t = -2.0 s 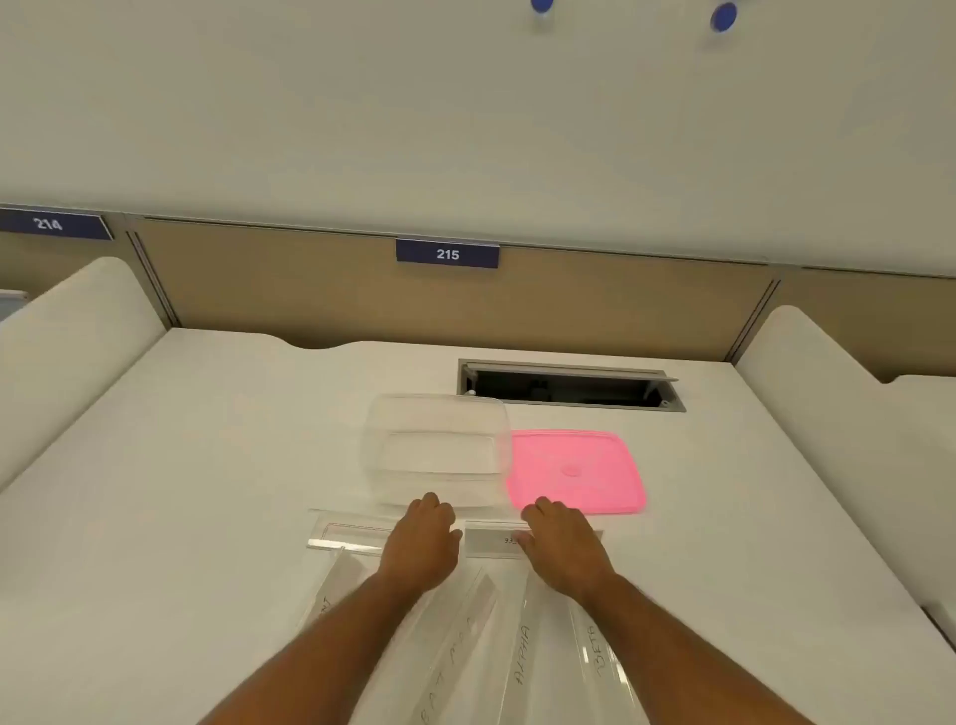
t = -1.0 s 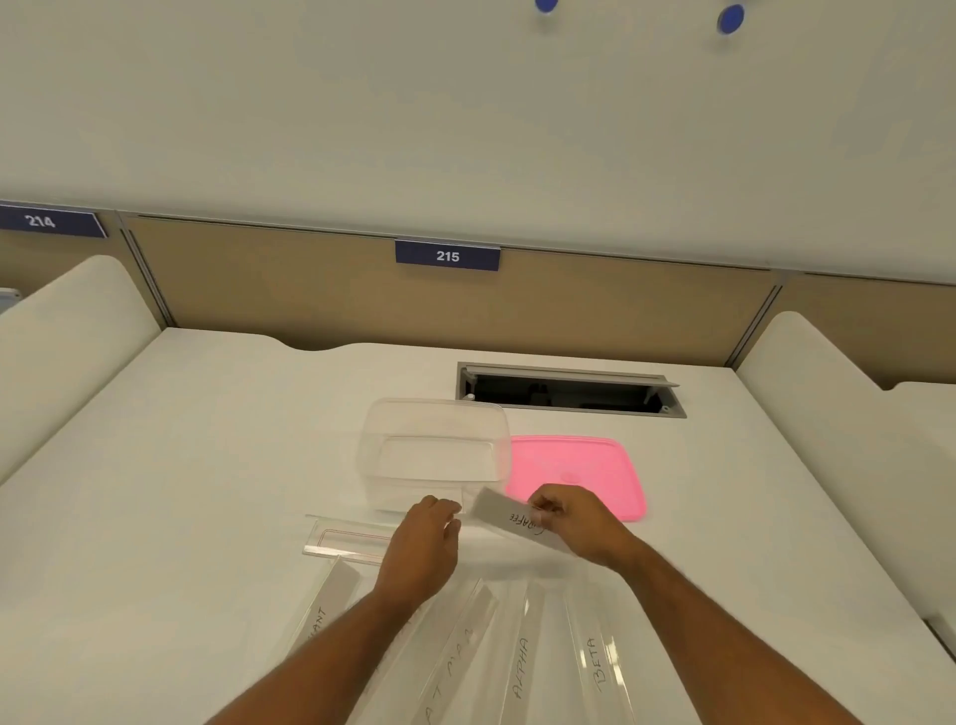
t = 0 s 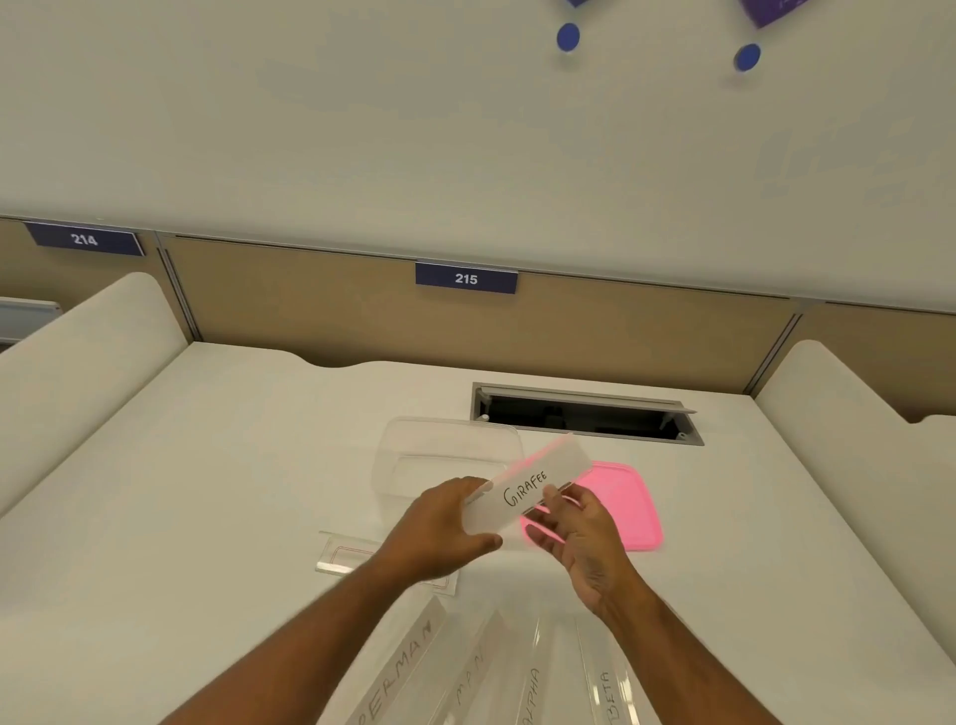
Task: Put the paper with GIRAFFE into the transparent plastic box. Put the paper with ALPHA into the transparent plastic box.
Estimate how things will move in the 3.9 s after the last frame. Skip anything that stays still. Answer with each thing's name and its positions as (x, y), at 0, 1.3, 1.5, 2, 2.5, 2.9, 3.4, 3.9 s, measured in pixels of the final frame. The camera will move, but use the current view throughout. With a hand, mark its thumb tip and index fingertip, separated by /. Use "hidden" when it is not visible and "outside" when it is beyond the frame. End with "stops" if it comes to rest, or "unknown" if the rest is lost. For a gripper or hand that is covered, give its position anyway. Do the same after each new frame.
GIRAFFE label strip: (523, 487) (460, 476) (458, 488) (456, 501) stops
left hand: (505, 540)/(495, 482) (410, 472)/(420, 463) (414, 484)/(422, 472) (410, 494)/(420, 479) (432, 472)/(438, 461) (461, 478)/(472, 465) (483, 553)/(496, 547) (496, 573)/(500, 566)
right hand: (543, 490)/(547, 486) (502, 472)/(500, 478) (493, 484)/(497, 485) (494, 491)/(486, 490) (481, 480)/(481, 478) (482, 481)/(482, 482) (514, 560)/(515, 553) (530, 601)/(530, 591)

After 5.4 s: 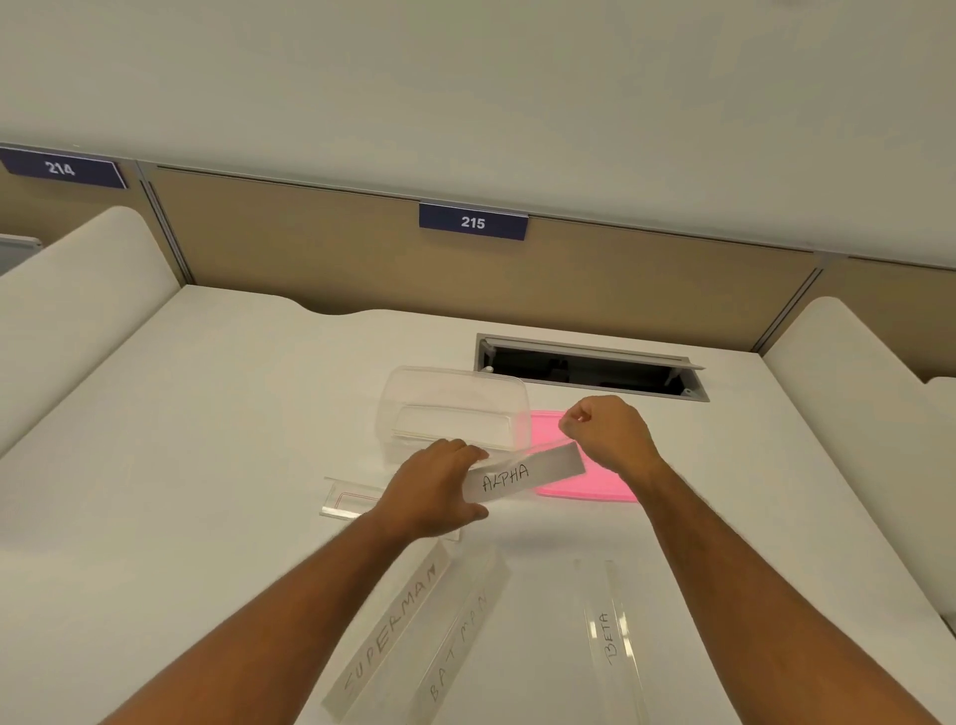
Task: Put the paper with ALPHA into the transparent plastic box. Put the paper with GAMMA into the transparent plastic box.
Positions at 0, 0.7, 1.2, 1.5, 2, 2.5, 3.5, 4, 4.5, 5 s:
ALPHA label strip: (505, 477) (476, 417) (461, 397) (460, 399) (455, 402) (454, 406) stops
GAMA label strip: (358, 502) (358, 502) (358, 502) (358, 502) (358, 502) (358, 502) (358, 502) (358, 502) (411, 509) (437, 492)
left hand: (489, 510)/(486, 448) (454, 441)/(460, 389) (432, 414)/(432, 378) (421, 410)/(428, 384) (407, 408)/(421, 398) (407, 414)/(417, 408) (423, 406)/(430, 396) (395, 444)/(402, 441) (405, 500)/(410, 479) (431, 509)/(422, 454)
right hand: (566, 421)/(567, 428) (513, 432)/(513, 398) (501, 408)/(499, 385) (507, 405)/(497, 389) (509, 402)/(493, 398) (508, 412)/(492, 410) (473, 429)/(467, 426) (450, 504)/(451, 492) (464, 504)/(460, 507) (472, 471)/(475, 483)

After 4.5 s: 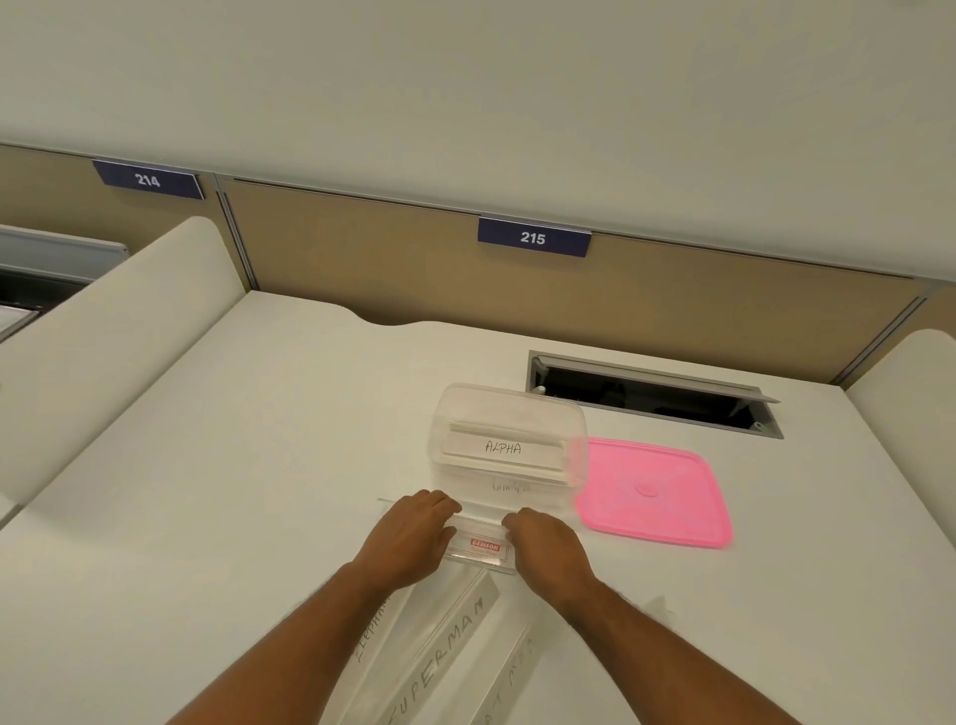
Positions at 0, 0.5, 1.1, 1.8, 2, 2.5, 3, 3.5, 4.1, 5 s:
GAMA label strip: (463, 540) (492, 527) (507, 490) (511, 471) (518, 470) (552, 434) (526, 409) (514, 417) (509, 431) (520, 445)
left hand: (455, 527)/(460, 504) (484, 541)/(475, 480) (523, 519)/(499, 466) (538, 504)/(503, 443) (526, 479)/(491, 429) (501, 428)/(488, 383) (482, 423)/(489, 378) (464, 426)/(472, 399) (450, 432)/(462, 425) (474, 431)/(480, 428)
right hand: (515, 535)/(510, 538) (526, 503)/(529, 515) (559, 444)/(524, 470) (503, 537)/(514, 471) (518, 530)/(524, 473) (583, 475)/(575, 426) (560, 439)/(555, 390) (557, 435)/(543, 408) (557, 436)/(544, 431) (554, 447)/(547, 447)

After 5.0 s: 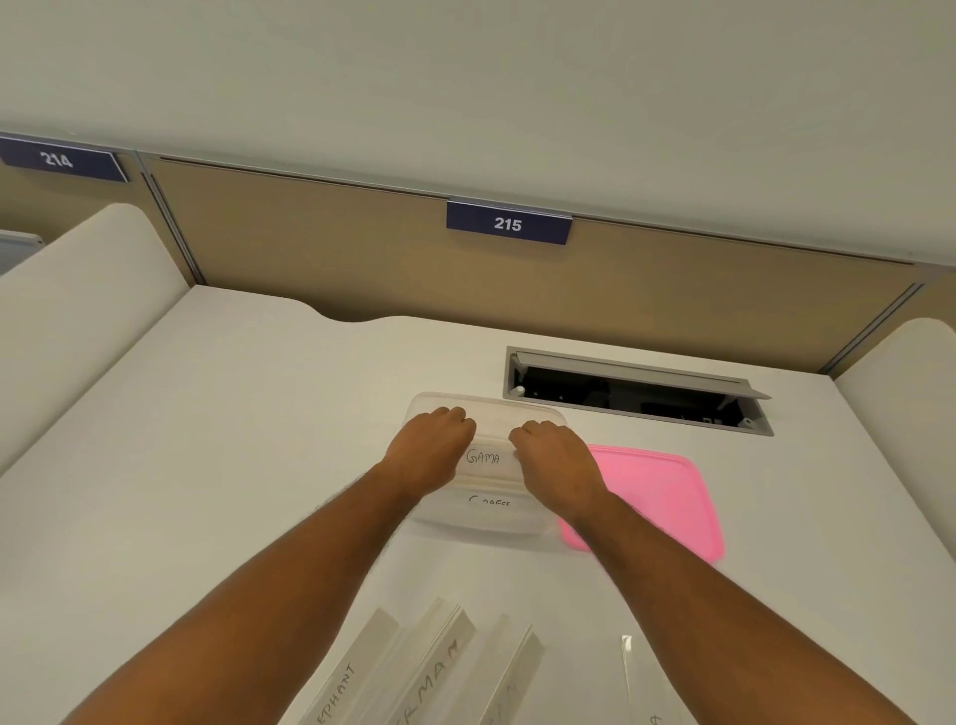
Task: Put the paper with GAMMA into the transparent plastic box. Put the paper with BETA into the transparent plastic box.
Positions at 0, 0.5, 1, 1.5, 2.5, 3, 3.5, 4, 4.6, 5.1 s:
BETA label strip: (645, 700) (645, 700) (645, 700) (651, 719) (556, 497) (530, 469) (503, 450) (488, 473) (481, 493) (480, 498)
left hand: (445, 448)/(451, 444) (471, 485)/(485, 480) (543, 556)/(549, 556) (541, 557)/(540, 552) (551, 576)/(539, 521) (500, 517)/(507, 468) (467, 472)/(484, 415) (447, 478)/(460, 438) (438, 484)/(451, 456) (439, 483)/(448, 459)
right hand: (534, 463)/(527, 463) (561, 475)/(557, 469) (613, 591)/(639, 592) (636, 643)/(648, 641) (624, 468)/(620, 478) (579, 470)/(585, 428) (543, 462)/(546, 437) (527, 479)/(531, 456) (524, 487)/(528, 475) (532, 485)/(535, 482)

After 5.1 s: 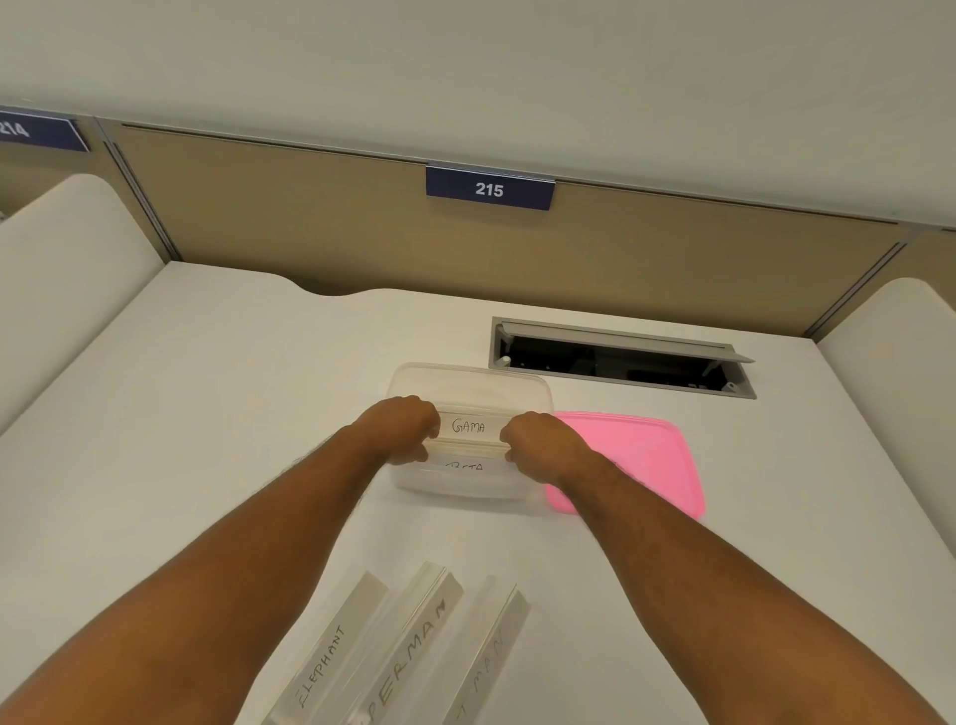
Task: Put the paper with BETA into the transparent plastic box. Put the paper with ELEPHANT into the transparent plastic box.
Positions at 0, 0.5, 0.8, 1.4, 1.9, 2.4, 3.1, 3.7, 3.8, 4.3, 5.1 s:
ELEPHANT label strip: (321, 665) (321, 665) (321, 665) (321, 665) (318, 669) (357, 636) (441, 479) (469, 431) (474, 426) (478, 418) (469, 456)
left hand: (424, 452)/(433, 429) (436, 440)/(442, 428) (421, 470)/(424, 458) (384, 574)/(369, 567) (389, 560)/(369, 561) (421, 524)/(405, 526) (449, 499)/(442, 455) (439, 458)/(442, 410) (442, 452)/(448, 406) (443, 441)/(454, 397) (427, 449)/(440, 423)
right hand: (517, 451)/(520, 449) (496, 430)/(506, 441) (449, 471)/(471, 470) (425, 518)/(447, 516) (418, 548)/(418, 523) (414, 556)/(415, 548) (510, 440)/(508, 435) (544, 407)/(555, 386) (530, 406)/(537, 368) (514, 421)/(512, 406) (508, 453)/(506, 445)

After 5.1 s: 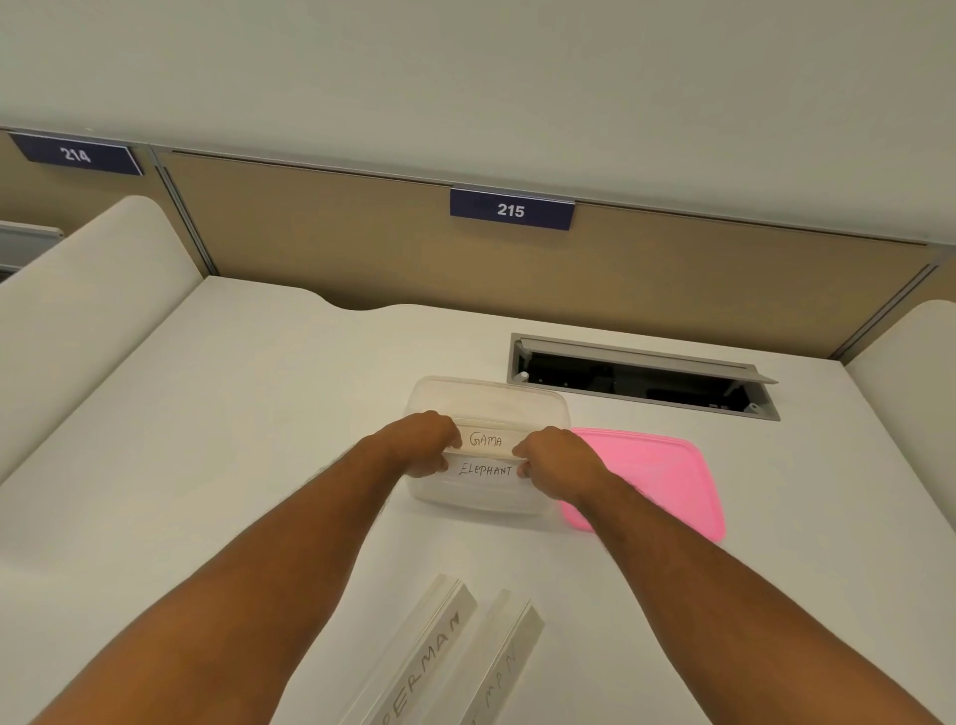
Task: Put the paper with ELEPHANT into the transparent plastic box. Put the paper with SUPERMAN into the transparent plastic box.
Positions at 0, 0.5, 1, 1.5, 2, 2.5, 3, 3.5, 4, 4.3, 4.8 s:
SUPERMAN label strip: (423, 667) (423, 667) (423, 667) (423, 667) (425, 649) (484, 539) (505, 476) (510, 459) (499, 431) stops
left hand: (445, 461)/(458, 436) (446, 460)/(457, 435) (477, 451)/(488, 439) (450, 507)/(463, 496) (448, 519)/(459, 516) (487, 521)/(483, 528) (481, 522)/(477, 467) (481, 489)/(486, 437) (462, 450)/(478, 400) (452, 429)/(472, 389) (448, 426)/(452, 405)
right hand: (524, 467)/(522, 459) (518, 465)/(523, 461) (486, 481)/(487, 476) (458, 612)/(434, 569) (470, 582)/(458, 568) (543, 486)/(532, 476) (582, 451)/(571, 442) (548, 474)/(550, 431) (540, 438)/(537, 409) (535, 423)/(534, 410) (539, 420)/(534, 414)

